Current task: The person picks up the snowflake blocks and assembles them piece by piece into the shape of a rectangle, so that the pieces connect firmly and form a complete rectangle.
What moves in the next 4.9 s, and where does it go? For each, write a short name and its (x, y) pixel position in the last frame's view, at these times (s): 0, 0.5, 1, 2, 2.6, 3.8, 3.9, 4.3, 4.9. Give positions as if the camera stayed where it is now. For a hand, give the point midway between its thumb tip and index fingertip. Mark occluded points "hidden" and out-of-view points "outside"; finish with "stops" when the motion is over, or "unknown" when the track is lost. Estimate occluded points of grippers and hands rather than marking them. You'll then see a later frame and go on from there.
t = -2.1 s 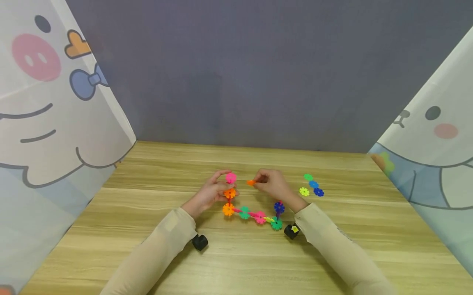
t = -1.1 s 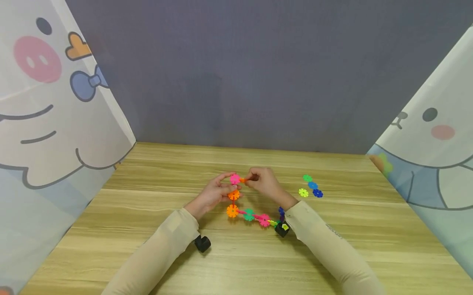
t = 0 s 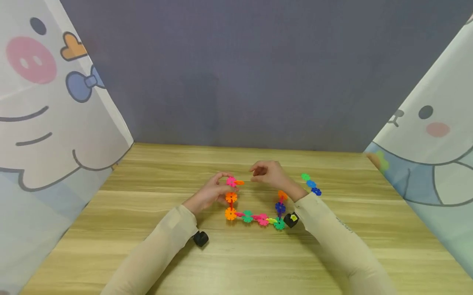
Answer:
yellow snowflake block: (302, 191) (302, 191) (302, 191) (299, 191) (282, 183) (250, 185) (248, 185) (244, 185) (242, 185)
right hand: (251, 178) (282, 177) (300, 190) (303, 193) (285, 184) (253, 186) (251, 186) (246, 186) (244, 186)

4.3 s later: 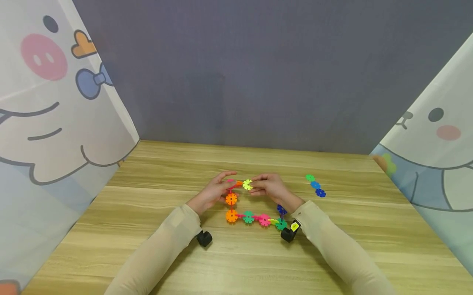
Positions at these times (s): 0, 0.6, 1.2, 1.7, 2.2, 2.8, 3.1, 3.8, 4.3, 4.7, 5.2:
right hand: (250, 185) (248, 185) (247, 186) (246, 184) (247, 185) (273, 172) (283, 171) (311, 169) (313, 179) (313, 178) (307, 175)

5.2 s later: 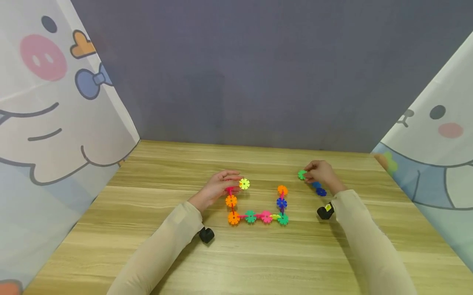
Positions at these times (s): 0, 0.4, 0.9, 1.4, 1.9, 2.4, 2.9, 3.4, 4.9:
green snowflake block: (302, 175) (295, 176) (281, 178) (271, 180) (262, 184) (256, 184) (256, 183) (255, 182) (248, 181)
right hand: (307, 174) (299, 176) (285, 179) (275, 181) (266, 185) (260, 185) (257, 187) (258, 187) (300, 174)

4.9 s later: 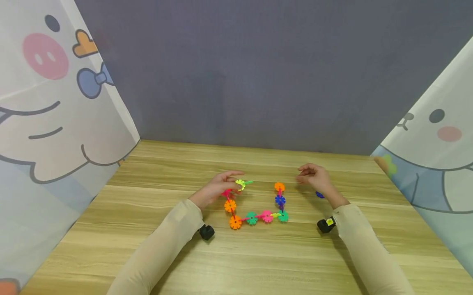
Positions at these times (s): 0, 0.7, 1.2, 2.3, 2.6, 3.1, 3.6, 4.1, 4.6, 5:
light blue snowflake block: (315, 186) (315, 186) (316, 185) (308, 182) (298, 178) (276, 179) (260, 182) (254, 181) stops
right hand: (300, 176) (318, 183) (322, 188) (312, 180) (301, 178) (278, 179) (260, 181) (255, 181) stops

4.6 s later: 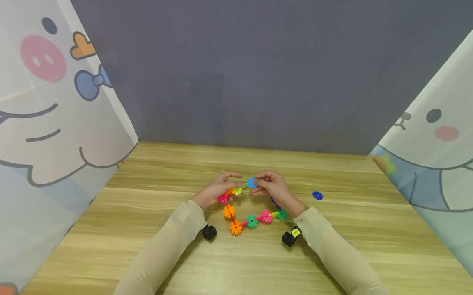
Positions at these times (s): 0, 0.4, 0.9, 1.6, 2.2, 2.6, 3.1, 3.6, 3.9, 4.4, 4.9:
multicolored snowflake block frame: (266, 217) (266, 218) (266, 217) (264, 221) (263, 221) (265, 220) (268, 219) (266, 209) stops
light blue snowflake block: (253, 183) (252, 184) (251, 186) (251, 183) (252, 183) (251, 182) (253, 180) (249, 173) (247, 175) stops
right hand: (254, 182) (253, 183) (253, 186) (251, 184) (252, 183) (251, 182) (253, 179) (284, 172) (302, 175) (315, 187) (320, 199)

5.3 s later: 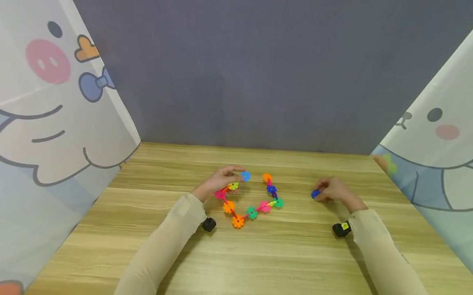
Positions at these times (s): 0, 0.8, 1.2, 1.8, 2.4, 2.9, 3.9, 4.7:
dark blue snowflake block: (316, 193) (281, 181) (268, 178) (260, 177) stops
left hand: (242, 176) (247, 178) stops
right hand: (318, 199) (285, 182) (272, 180) (263, 179) (264, 179) (261, 179) (261, 177) (276, 174)

